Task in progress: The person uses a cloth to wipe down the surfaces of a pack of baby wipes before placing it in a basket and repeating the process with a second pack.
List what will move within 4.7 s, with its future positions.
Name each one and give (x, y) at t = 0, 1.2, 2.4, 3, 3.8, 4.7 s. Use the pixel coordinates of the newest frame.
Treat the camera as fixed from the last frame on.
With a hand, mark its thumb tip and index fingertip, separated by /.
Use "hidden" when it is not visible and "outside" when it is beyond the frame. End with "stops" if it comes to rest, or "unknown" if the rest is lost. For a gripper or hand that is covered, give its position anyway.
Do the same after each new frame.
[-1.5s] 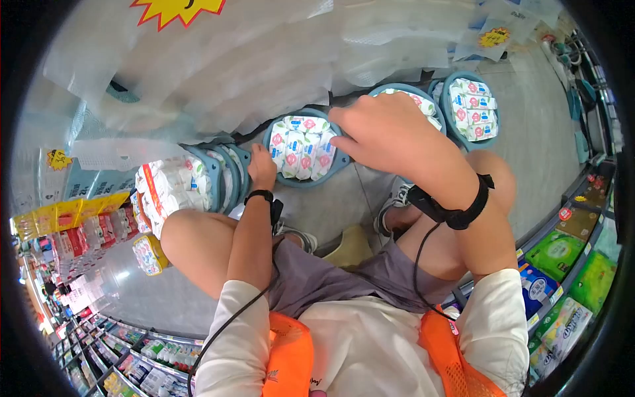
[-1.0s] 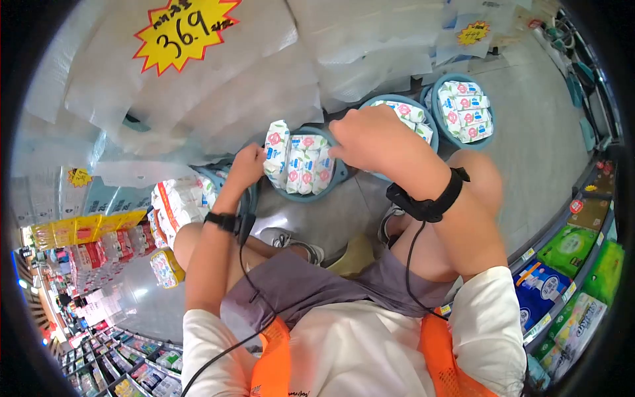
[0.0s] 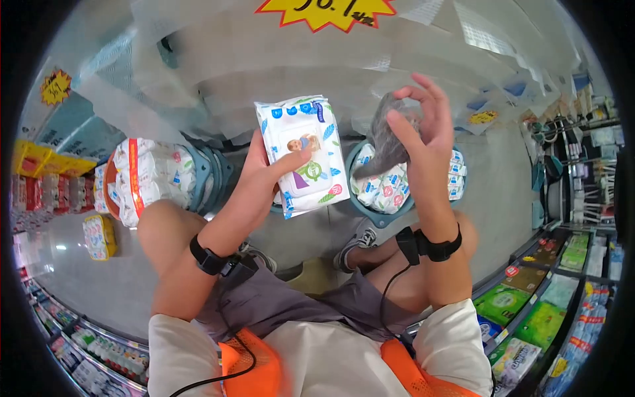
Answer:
white baby wipes pack: (303, 155) (295, 162) (310, 187) (312, 186) (322, 184) (309, 167)
gray cloth: (390, 134) (336, 140) (327, 149) (330, 140) (383, 146) (346, 142)
left hand: (308, 152)/(293, 127) (266, 131)/(289, 128) (287, 155)/(305, 156) (293, 157)/(300, 167) (330, 182)/(317, 149) (326, 186)/(308, 139)
right hand: (384, 117)/(409, 77) (331, 154)/(318, 136) (339, 171)/(321, 150) (344, 169)/(329, 150) (392, 130)/(379, 110) (357, 170)/(343, 151)

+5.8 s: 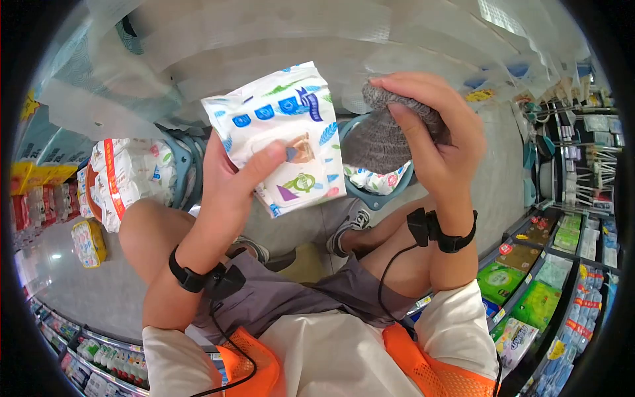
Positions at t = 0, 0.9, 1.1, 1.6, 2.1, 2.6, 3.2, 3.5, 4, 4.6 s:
white baby wipes pack: (278, 139) (269, 175) (281, 181) (287, 169) (272, 153) (278, 155) (278, 159) (277, 160) (276, 162) (262, 149)
gray cloth: (387, 131) (300, 179) (342, 143) (336, 158) (319, 200) (315, 170) (319, 168) (316, 146) (303, 182) (298, 154)
left hand: (281, 146)/(262, 107) (247, 126)/(295, 122) (252, 128)/(299, 122) (272, 127)/(301, 130) (257, 117)/(274, 115) (278, 129)/(268, 120) (275, 125)/(274, 120) (274, 132)/(272, 123) (274, 129)/(275, 124) (242, 113)/(266, 113)
right hand: (394, 105)/(387, 85) (318, 234)/(306, 226) (335, 160)/(330, 133) (336, 136)/(323, 118) (317, 168)/(301, 154) (309, 166)/(300, 156) (305, 168)/(304, 160) (296, 180)/(297, 172) (298, 183)/(296, 176) (294, 206)/(280, 195)

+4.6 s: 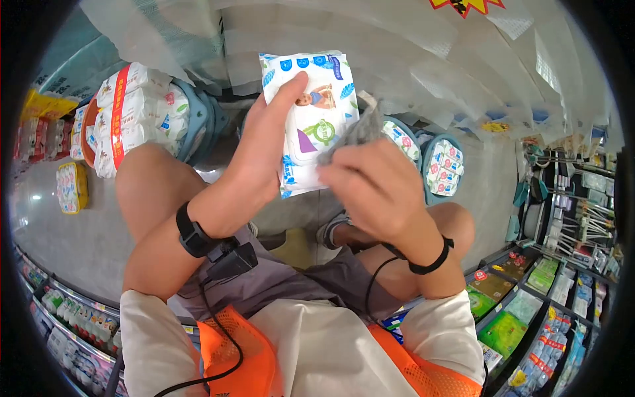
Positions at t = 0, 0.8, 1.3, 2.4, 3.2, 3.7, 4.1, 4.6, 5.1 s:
white baby wipes pack: (311, 119) (341, 155) (343, 147) (337, 174) (324, 173) (337, 160) (358, 162) (354, 145) (346, 149)
gray cloth: (357, 134) (407, 149) (425, 136) (385, 133) (336, 136) (384, 129) (407, 126) (437, 126) (386, 122)
left hand: (304, 77)/(322, 85) (332, 99)/(368, 118) (330, 90)/(372, 106) (328, 106)/(373, 133) (317, 89)/(358, 113) (321, 108)/(356, 123) (345, 107)/(376, 123) (359, 125)/(355, 112) (365, 164)/(352, 114)
right hand: (336, 185)/(331, 170) (402, 125)/(410, 109) (455, 99)/(450, 82) (382, 134)/(397, 94) (353, 190)/(350, 175) (368, 146)/(381, 100) (391, 134)/(399, 93) (459, 111)/(461, 84) (382, 141)/(376, 109)

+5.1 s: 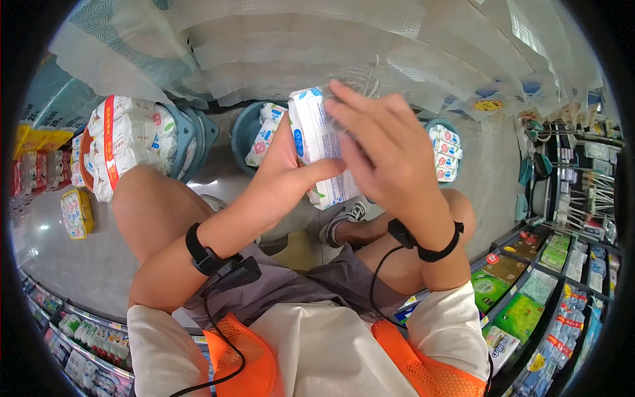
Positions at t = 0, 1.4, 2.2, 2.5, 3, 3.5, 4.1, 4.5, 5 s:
white baby wipes pack: (319, 147) (327, 138) (322, 135) (319, 138) (321, 136) (318, 142) (320, 137) (309, 129) (295, 118)
gray cloth: (352, 114) (384, 119) (388, 138) (368, 120) (365, 140) (354, 145) (365, 128) (346, 138) (322, 163)
left hand: (338, 160)/(323, 111) (329, 154)/(320, 101) (322, 146)/(316, 103) (325, 143)/(321, 106) (303, 110)/(319, 101) (303, 110)/(322, 106) (293, 97)/(323, 103) (280, 90)/(310, 94) (262, 87)/(295, 88)
right hand: (353, 134)/(338, 102) (410, 144)/(403, 137) (406, 124)/(399, 98) (369, 131)/(361, 103) (368, 137)/(361, 113) (356, 139)/(339, 120) (373, 145)/(363, 128) (367, 165)/(354, 155) (342, 195)/(330, 188)

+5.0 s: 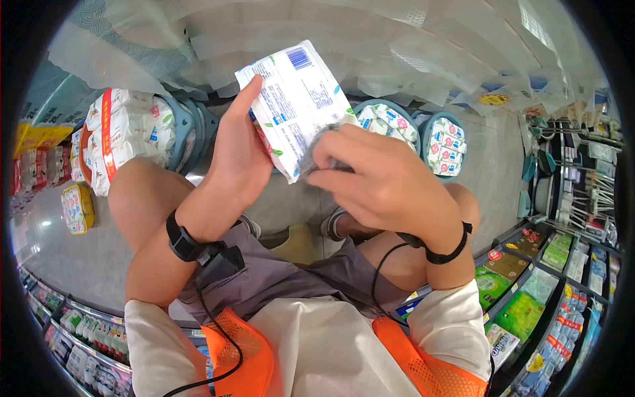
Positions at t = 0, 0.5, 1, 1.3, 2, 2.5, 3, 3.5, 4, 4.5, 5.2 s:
white baby wipes pack: (295, 107) (264, 81) (263, 110) (261, 122) (253, 114) (257, 109) stops
gray cloth: (322, 154) (371, 133) (366, 151) (389, 140) (398, 145) (393, 139) hidden hidden hidden hidden (379, 133)
left hand: (260, 75)/(295, 77) (244, 54)/(265, 52) (252, 114)/(280, 102) (250, 112)/(274, 115) (256, 120)/(246, 99) (262, 115)/(250, 99) (263, 115)/(250, 102) (254, 132)/(270, 99) (258, 138)/(274, 125) (262, 137)/(269, 108) (274, 124)/(258, 101)
right hand: (344, 188)/(331, 180) (384, 140)/(383, 128) (382, 162)/(388, 153) (402, 165)/(404, 156) (410, 167)/(418, 165) (404, 161)/(415, 159) (391, 165)/(407, 163) (393, 161)/(404, 158) (387, 164)/(396, 162) (382, 167)/(395, 166) (390, 158)/(402, 154)

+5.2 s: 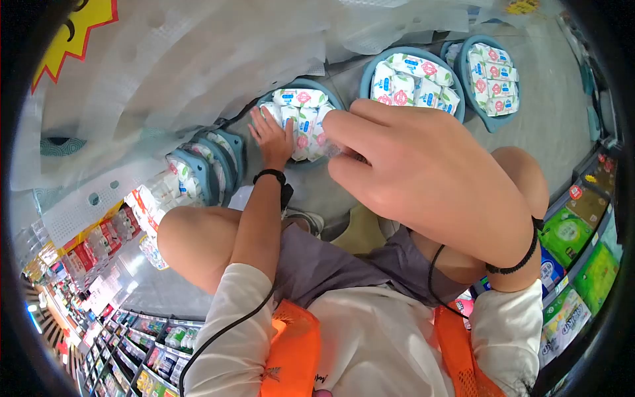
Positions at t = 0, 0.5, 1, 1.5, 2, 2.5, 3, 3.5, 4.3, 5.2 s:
gray cloth: (337, 151) (341, 155) (344, 119) (346, 139) (337, 145) (357, 167) (373, 152) (375, 158) (417, 177) hidden
white baby wipes pack: (300, 97) (300, 97) (300, 97) (300, 97) (300, 97) (300, 97) (300, 97) (300, 97) (301, 100) (314, 95)
left hand: (291, 122)/(263, 108) (269, 96)/(258, 99) (274, 95)/(260, 97) (261, 124)/(257, 130) (264, 123)/(256, 129) (293, 117)/(270, 101) unknown
right hand: (368, 177)/(379, 170) (376, 181)/(385, 176) (361, 142)/(366, 130) (377, 159)/(381, 152) (372, 171)/(373, 161) (386, 175)/(382, 167) (401, 157)/(385, 145) (393, 149)/(392, 143) (425, 154)/(421, 144) (414, 160)/(408, 153)

